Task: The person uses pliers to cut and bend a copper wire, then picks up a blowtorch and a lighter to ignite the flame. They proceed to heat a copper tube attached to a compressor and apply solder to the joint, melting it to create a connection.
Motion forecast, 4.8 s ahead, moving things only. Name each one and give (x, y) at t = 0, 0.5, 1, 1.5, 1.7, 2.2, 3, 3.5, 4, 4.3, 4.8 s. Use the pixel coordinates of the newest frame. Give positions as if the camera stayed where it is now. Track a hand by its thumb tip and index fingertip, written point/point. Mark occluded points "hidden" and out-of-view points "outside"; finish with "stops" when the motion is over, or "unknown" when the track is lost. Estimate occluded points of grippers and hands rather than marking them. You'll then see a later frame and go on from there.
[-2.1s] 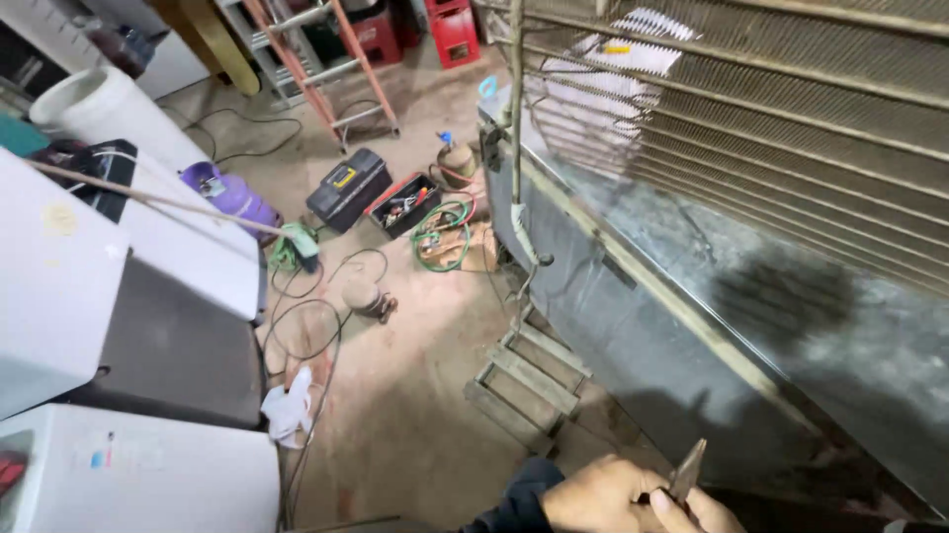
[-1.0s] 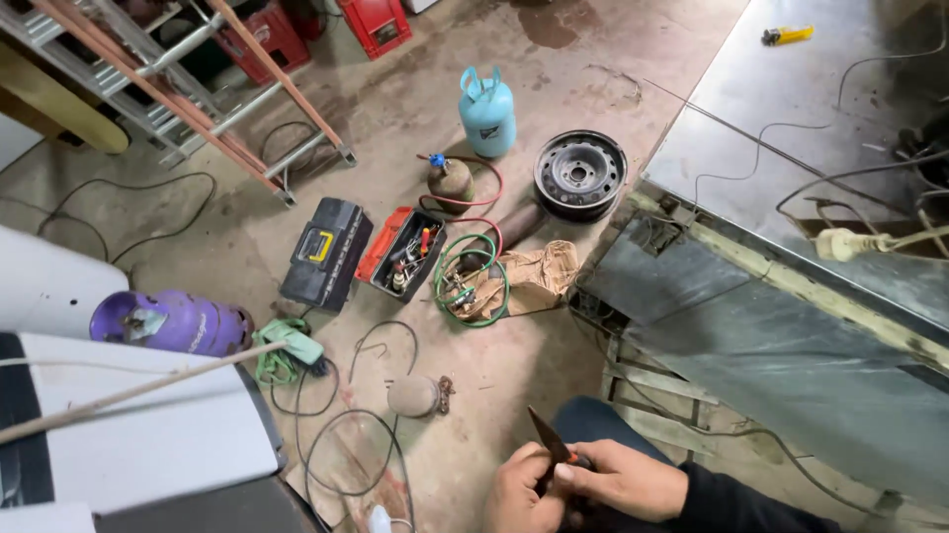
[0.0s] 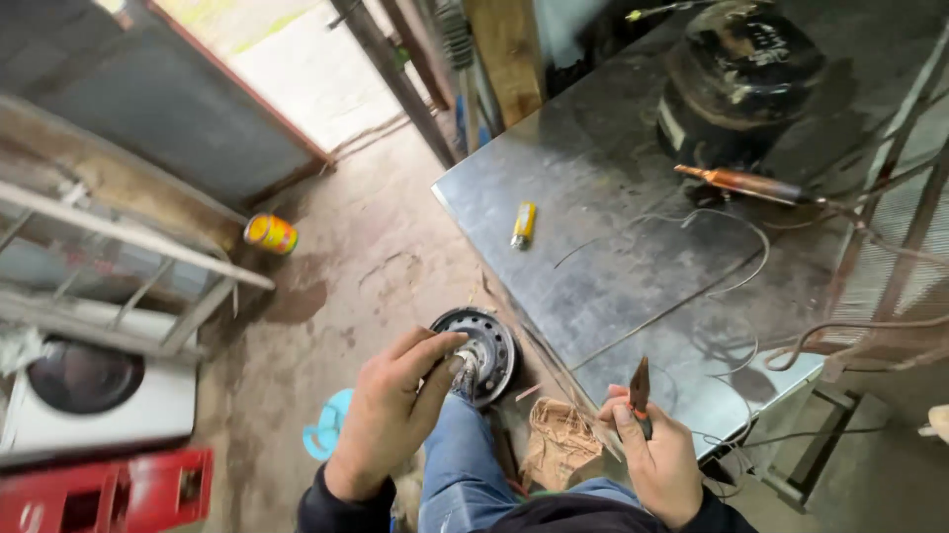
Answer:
needle-nose pliers: (641, 403) (653, 397) (644, 367) (631, 353) (629, 354) (565, 414) (538, 396) (567, 395) (535, 409) (533, 403) (541, 423)
thin copper wire: (727, 219) (727, 219) (727, 219) (657, 292) (643, 292) (631, 267) (633, 327) (628, 332) (618, 335) (615, 333) (609, 337)
left hand: (455, 366)/(462, 342) (526, 193)/(592, 187) (553, 223)/(594, 233) (595, 264)/(598, 263) (599, 253)/(602, 254) (567, 228)/(582, 226) (565, 293)/(559, 296) (530, 336)/(536, 310) (541, 357)/(536, 340) (528, 363)/(526, 351) (515, 374)/(523, 383)
right hand: (621, 405)/(610, 411) (637, 383)/(644, 381) (636, 374)/(658, 373) (620, 369)/(650, 369) (613, 370)/(639, 375) (510, 418)/(574, 405) (508, 378)/(519, 366) (537, 383)/(549, 369) (499, 408)/(544, 397) (503, 383)/(551, 391) (523, 392)/(528, 401)

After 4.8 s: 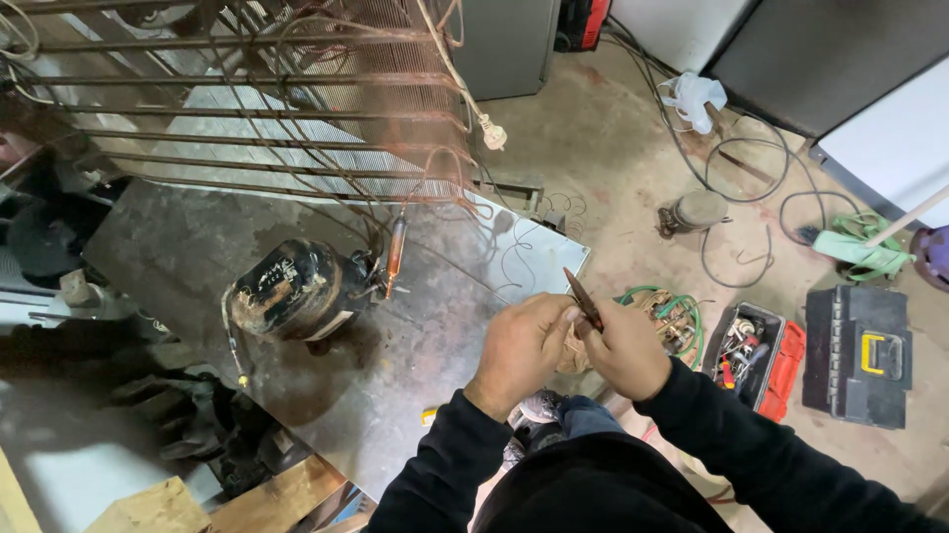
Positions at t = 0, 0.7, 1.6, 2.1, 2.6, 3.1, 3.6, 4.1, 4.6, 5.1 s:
needle-nose pliers: (587, 303) (574, 276) (544, 247) (521, 271) (516, 273) (519, 272) (514, 290) (480, 298) (489, 319) (484, 298)
thin copper wire: (519, 271) (517, 248) (496, 226) (498, 250) (505, 248) (510, 248) (507, 250) (495, 262) stops
left hand: (573, 312)/(574, 307) (561, 284)/(565, 283) (528, 253)/(544, 258) (469, 282)/(486, 290) (474, 282)/(490, 288) (477, 279)/(496, 281) (467, 288)/(486, 293) (455, 305)/(467, 304) (446, 314)/(458, 308) (450, 305)/(460, 298)
right hand: (574, 323)/(577, 320) (576, 307)/(586, 316) (544, 262)/(552, 251) (547, 284)/(534, 251) (538, 288)/(527, 255) (536, 289)/(529, 257) (511, 310)/(513, 301) (491, 315)/(505, 315) (486, 341)/(500, 351) (493, 312)/(510, 309)

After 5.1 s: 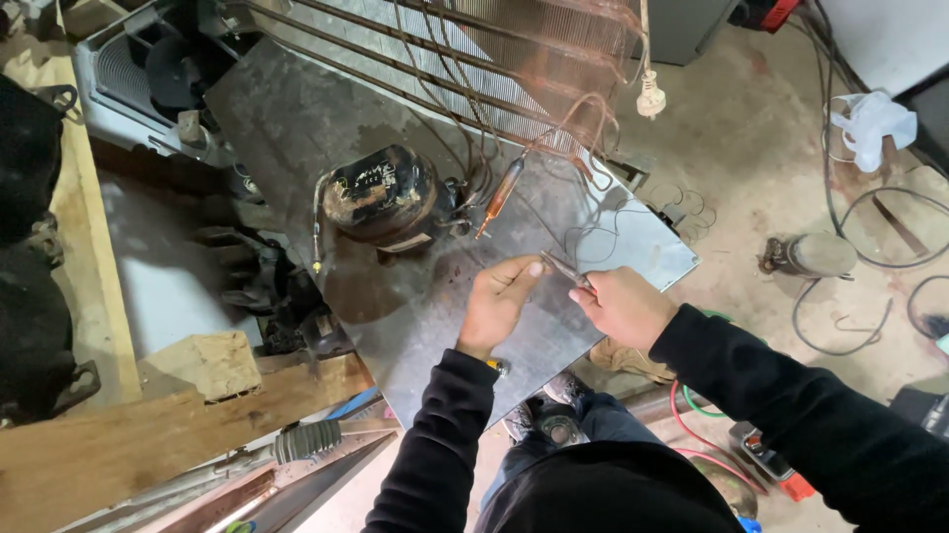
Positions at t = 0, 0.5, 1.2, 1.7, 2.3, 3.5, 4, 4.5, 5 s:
needle-nose pliers: (571, 272) (559, 257) (795, 371) outside (623, 270) (604, 264) (600, 263) (598, 263) (561, 267)
thin copper wire: (581, 234) (532, 259) (521, 280) (538, 271) (525, 269) (524, 259) (522, 259) (520, 259) (519, 269)
left hand: (536, 268)/(547, 265) (503, 302)/(510, 306) (469, 322)/(479, 320) (465, 304)/(475, 309) (472, 273)/(483, 275) (485, 251)/(494, 249) (486, 249)/(496, 249) (487, 241)/(495, 239) (481, 245)/(489, 243)
right hand: (575, 290)/(593, 293) (582, 282)/(600, 283) (797, 399)/(808, 404) outside (632, 294)/(649, 281) (640, 278)/(650, 257) (637, 275)/(646, 255) (630, 278)/(639, 260) (578, 232)/(585, 209)

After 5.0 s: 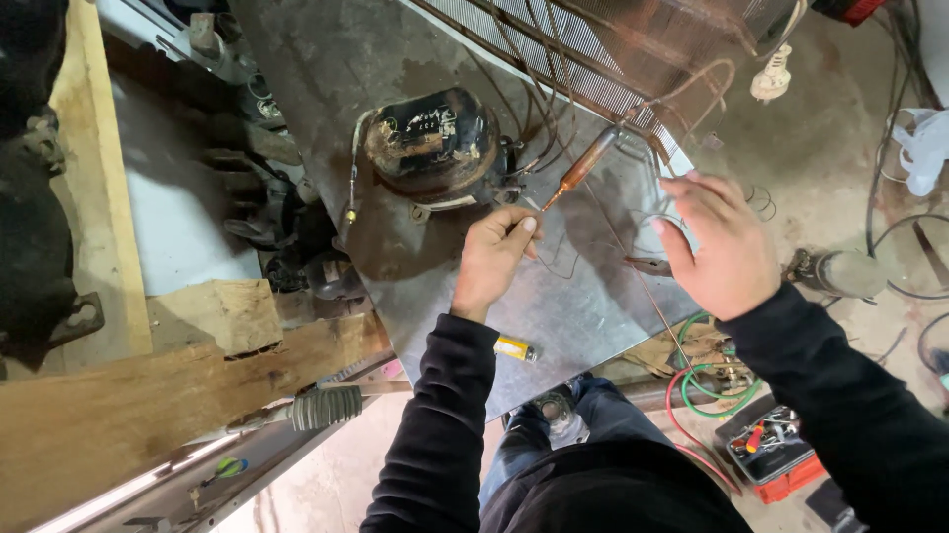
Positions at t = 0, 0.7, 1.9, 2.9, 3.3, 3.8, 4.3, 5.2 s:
needle-nose pliers: (652, 266) (652, 266) (773, 327) (607, 256) (589, 239) (590, 239) (592, 245) (603, 238)
thin copper wire: (571, 255) (578, 260) (602, 245) (586, 262) stops
left hand: (533, 222)/(542, 221) (539, 219)/(551, 208) (547, 237)/(553, 205) stops
right hand: (656, 227)/(669, 202) (597, 176)/(613, 147) (793, 345)/(759, 313) (632, 271)/(611, 266) (617, 267)/(620, 257) (617, 262)/(626, 258) (605, 266)/(622, 267) (596, 260)/(629, 263)

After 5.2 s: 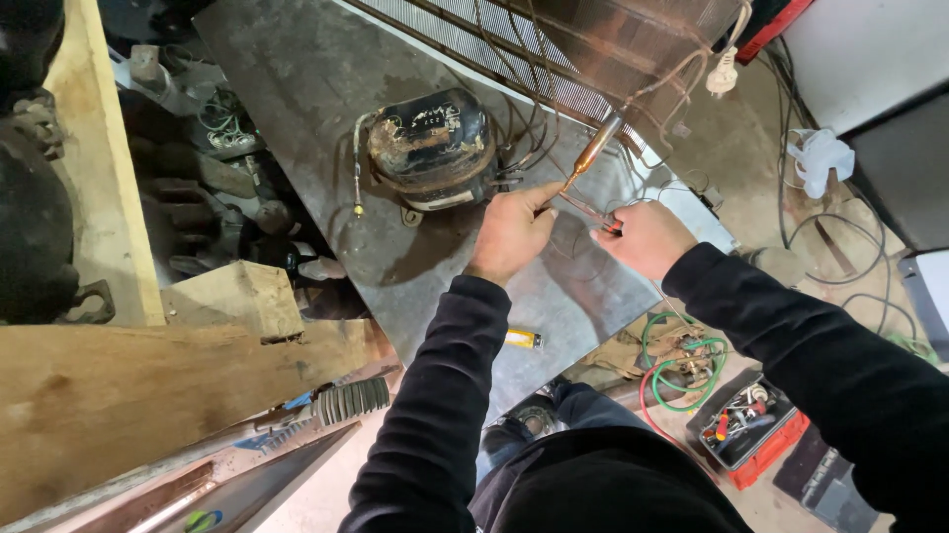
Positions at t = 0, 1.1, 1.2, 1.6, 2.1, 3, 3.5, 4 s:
needle-nose pliers: (596, 215) (590, 212) (592, 213) (588, 211) (692, 233) (685, 240) (696, 249) (696, 249)
left hand: (550, 212)/(560, 179) (548, 214)/(560, 181) (550, 215)/(561, 182) (550, 214)/(558, 182) (538, 222)/(534, 189) (583, 358)/(578, 344) outside unknown
right hand: (592, 236)/(620, 237) (601, 239)/(618, 236) (597, 237)/(617, 238) (594, 230)/(619, 235) (687, 250)/(706, 247) (701, 268)/(713, 246) (764, 425)/(771, 413) (741, 506)/(743, 494)

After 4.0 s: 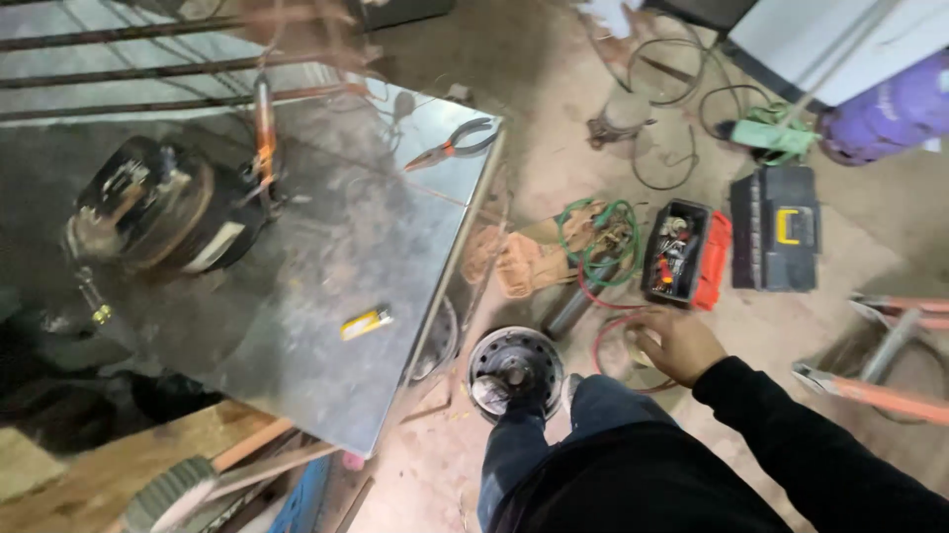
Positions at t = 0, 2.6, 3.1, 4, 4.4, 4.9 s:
yellow lighter: (365, 321) (365, 321) (372, 303) hidden hidden (296, 285)
brass blowtorch with hoses: hidden outside (464, 299) (402, 306) (396, 308) (432, 303)
right hand: (640, 332)/(640, 320) (826, 81)/(794, 110) (511, 316)/(523, 332) (422, 319)/(438, 325) (426, 324)/(435, 328) (469, 331)/(487, 343)

